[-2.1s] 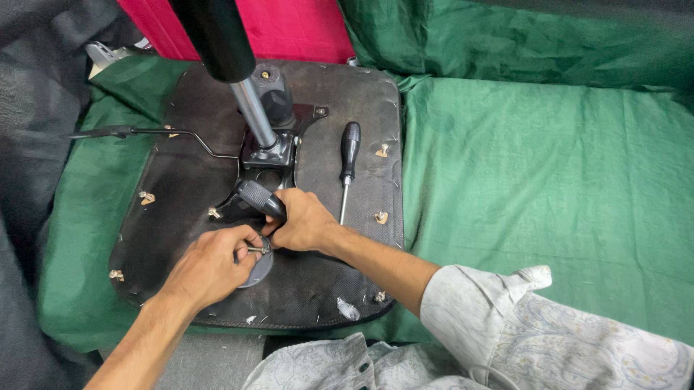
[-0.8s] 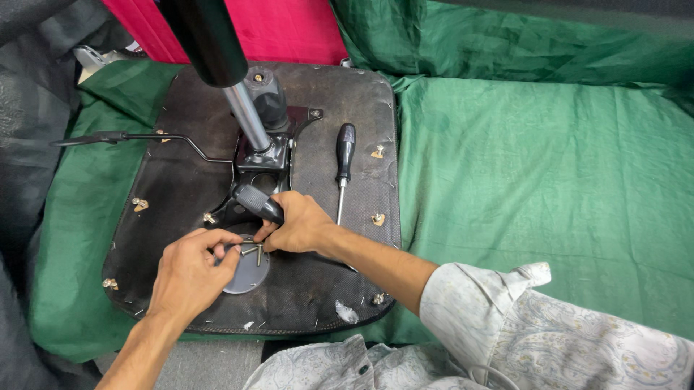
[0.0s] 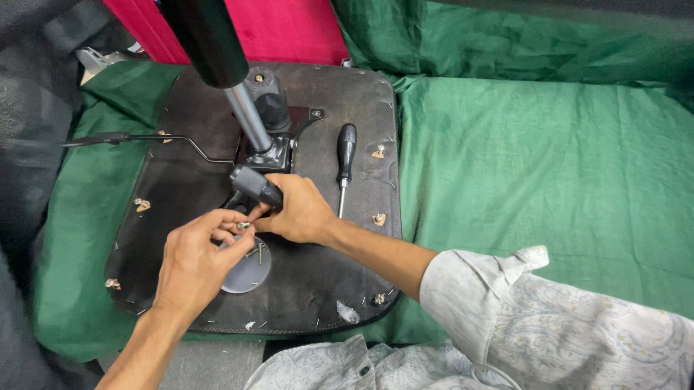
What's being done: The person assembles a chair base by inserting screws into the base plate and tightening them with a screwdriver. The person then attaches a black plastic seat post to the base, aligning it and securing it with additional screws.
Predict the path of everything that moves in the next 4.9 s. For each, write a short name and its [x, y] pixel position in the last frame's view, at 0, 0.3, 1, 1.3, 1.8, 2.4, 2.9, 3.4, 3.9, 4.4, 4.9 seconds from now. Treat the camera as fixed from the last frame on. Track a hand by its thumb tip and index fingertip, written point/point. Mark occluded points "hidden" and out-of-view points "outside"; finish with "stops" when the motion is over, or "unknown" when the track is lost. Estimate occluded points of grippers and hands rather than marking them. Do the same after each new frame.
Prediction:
black-handled flathead screwdriver: [273, 197] [278, 187] [306, 169] [320, 163] [335, 151] [348, 129] [361, 109] [321, 142] [274, 207] [264, 222] [272, 196]
silver screw: [243, 225] [250, 214] [267, 188] [279, 180] [289, 167] [303, 150] [307, 143] [286, 174] [233, 237] [247, 258] [243, 223]
silver screw: [250, 252] [250, 252] [250, 252] [250, 252] [250, 252] [250, 252] [250, 252] [250, 252] [250, 252] [256, 254] [255, 219]
left hand: [251, 236]/[244, 221] [254, 223]/[250, 212] [272, 196]/[270, 187] [284, 186]/[281, 177] [291, 174]/[289, 162] [304, 154]/[300, 146] [310, 149]/[305, 138] [287, 178]/[283, 167] [233, 246]/[223, 238] [253, 261]/[246, 252] [249, 232]/[247, 213]
right hand: [256, 227]/[256, 203] [258, 217]/[262, 196] [276, 189]/[282, 171] [287, 179]/[303, 165] [299, 167]/[313, 154] [320, 133]/[331, 130] [342, 104]/[342, 106] [297, 150]/[304, 146] [277, 229]/[262, 205] [265, 253]/[260, 217] [258, 221]/[256, 198]

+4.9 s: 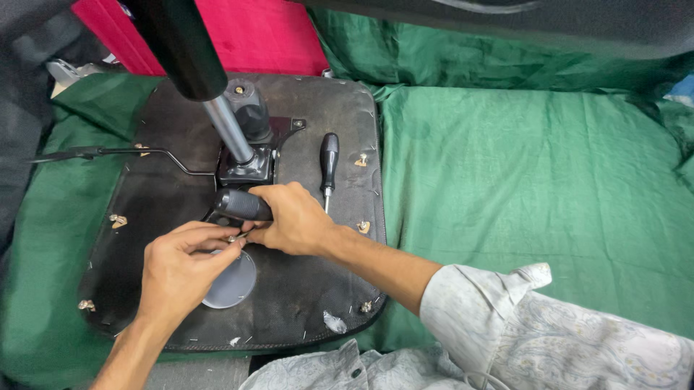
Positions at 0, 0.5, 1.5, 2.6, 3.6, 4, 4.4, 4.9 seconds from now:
black-handled flathead screwdriver: [260, 210] [320, 176] [345, 166] [312, 180] [316, 179] stops
silver screw: [231, 238] [268, 194] [286, 177] [222, 258] [237, 260] [246, 261] stops
silver screw: [244, 234] [284, 188] [298, 175] [273, 194] [279, 193] [276, 191] stops
silver screw: [248, 269] [248, 269] [248, 269] [248, 269] [258, 220] [260, 186] stops
left hand: [238, 247]/[236, 228] [276, 201]/[256, 165] [292, 185]/[270, 143] [226, 264]/[213, 259] [258, 231]/[255, 221] [260, 198]/[262, 188] [267, 196]/[267, 185] [267, 197]/[266, 189]
right hand: [247, 237]/[245, 213] [286, 196]/[289, 187] [297, 181]/[334, 174] [277, 208]/[311, 195] [280, 207]/[286, 195] [277, 202]/[288, 196] [278, 198]/[297, 197] [277, 199]/[283, 188]

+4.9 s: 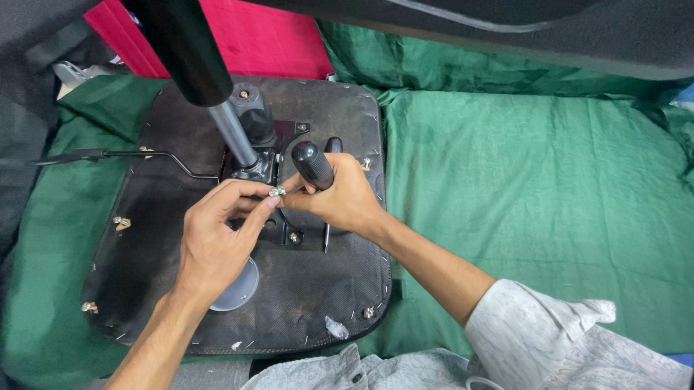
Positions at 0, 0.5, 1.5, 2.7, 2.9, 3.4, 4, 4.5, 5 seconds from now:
black-handled flathead screwdriver: [322, 180] [322, 179] [312, 185] [325, 155] [337, 144] [358, 105] [347, 87] [339, 69] [333, 73]
silver screw: [273, 193] [273, 192] [255, 191] [257, 183] [278, 178] [304, 146] [311, 117] [304, 116] [305, 120]
left hand: [273, 202]/[272, 194] [275, 203]/[271, 195] [254, 199]/[251, 188] [248, 185]/[252, 169] [275, 176]/[279, 167] [306, 149]/[302, 142] [312, 120]/[306, 113] [308, 120]/[298, 114] [309, 121]/[300, 119]
right hand: [283, 203]/[288, 193] [280, 203]/[286, 194] [279, 216]/[308, 200] [296, 153]/[302, 163] [317, 135]/[321, 142] [330, 90]/[345, 101] [333, 56]/[348, 84] [322, 50]/[334, 83] [314, 52]/[329, 76]

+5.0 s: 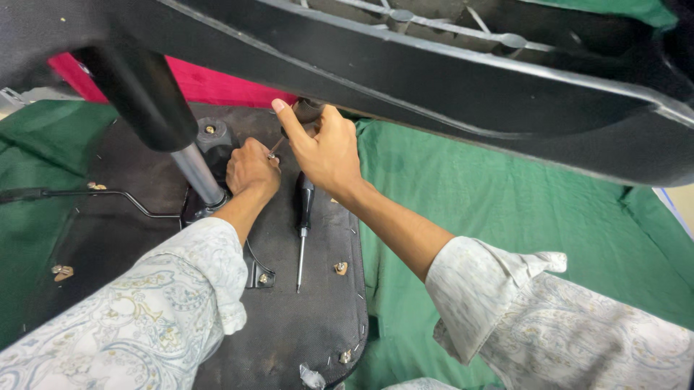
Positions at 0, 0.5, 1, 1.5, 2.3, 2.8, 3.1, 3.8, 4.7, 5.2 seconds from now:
black-handled flathead screwdriver: [293, 125] [303, 122] [298, 134] [301, 185] [285, 238] [273, 265] stops
black-handled Phillips screwdriver: [303, 231] [303, 231] [303, 231] [303, 231] [303, 231] [307, 232] [311, 222] [312, 139] [293, 134] [282, 127]
silver screw: [271, 157] [267, 156] [270, 160] [280, 161] [265, 191] [268, 189] [273, 183] [268, 162] [264, 156] [261, 154]
left hand: [275, 158]/[266, 156] [270, 160]/[264, 154] [273, 161]/[266, 157] [281, 166]/[278, 155] [266, 195]/[262, 184] [270, 193]/[266, 185] [276, 186]/[272, 178] [271, 164]/[267, 161] [265, 158]/[258, 155] [270, 155]/[255, 152]
right hand: [276, 105]/[291, 123] [291, 109]/[299, 122] [297, 111]/[293, 120] [299, 147]/[324, 144] [272, 231]/[299, 207] [299, 216]/[327, 186] [300, 199]/[322, 193] [321, 125]/[355, 99] [290, 122]/[300, 111] [278, 119]/[286, 112]

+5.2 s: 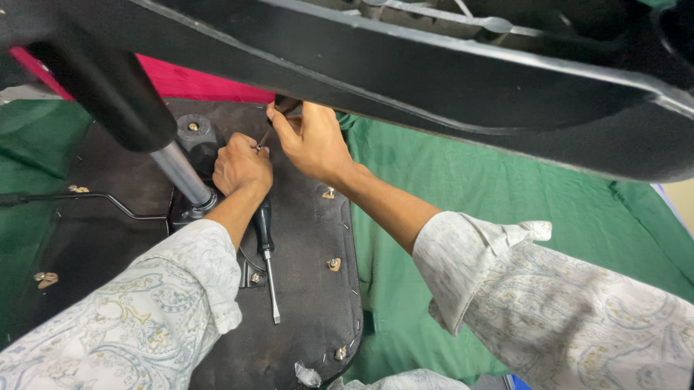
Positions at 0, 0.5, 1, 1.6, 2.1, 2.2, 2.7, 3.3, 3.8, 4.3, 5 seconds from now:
silver screw: [258, 148] [264, 155] [266, 158] [263, 151] [266, 153] stops
left hand: [266, 150]/[252, 147] [268, 153]/[261, 154] [268, 158]/[260, 157] [267, 153]/[258, 148] [268, 171]/[250, 144] [269, 171]/[246, 133] [273, 168]/[245, 135] [280, 168]/[261, 152] [270, 160]/[261, 151] stops
right hand: [273, 112]/[280, 105] [268, 122]/[283, 105] [264, 134]/[273, 118] [272, 120]/[282, 100] [276, 121]/[284, 102] [276, 120]/[284, 95] [277, 117]/[290, 103] [278, 121]/[291, 101] [269, 119]/[282, 100] [267, 117]/[280, 101] [249, 125]/[274, 120]

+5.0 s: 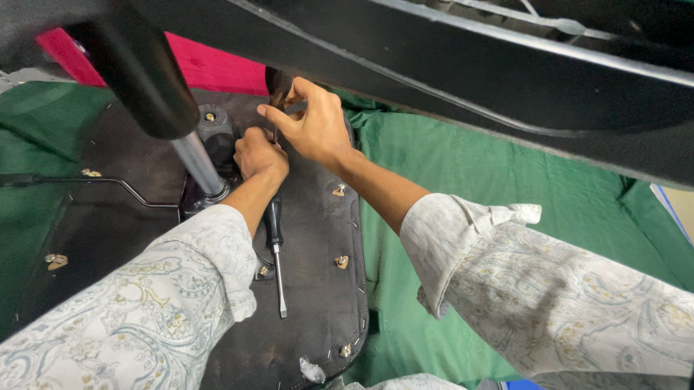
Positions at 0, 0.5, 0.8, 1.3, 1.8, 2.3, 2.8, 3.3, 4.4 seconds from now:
black-handled Phillips screwdriver: [278, 104] [280, 111] [272, 106] [271, 115] [275, 109] [274, 94] [306, 97] [308, 170] [288, 216]
silver screw: [275, 143] [276, 145] [275, 145] hidden hidden hidden hidden hidden [294, 147]
left hand: [276, 146]/[271, 139] [276, 144]/[269, 142] [285, 144]/[272, 142] [280, 133]/[270, 139] [278, 139]/[268, 140] [271, 134]/[271, 132] [272, 141]/[270, 135] [275, 162]/[277, 151] [216, 231]/[209, 235]
right hand: [260, 110]/[284, 107] [256, 116]/[275, 100] [262, 112]/[270, 104] [249, 121]/[267, 107] [256, 113]/[261, 99] [267, 101]/[282, 98] [296, 89]/[293, 84] [289, 190]/[310, 185] [278, 231]/[295, 232]

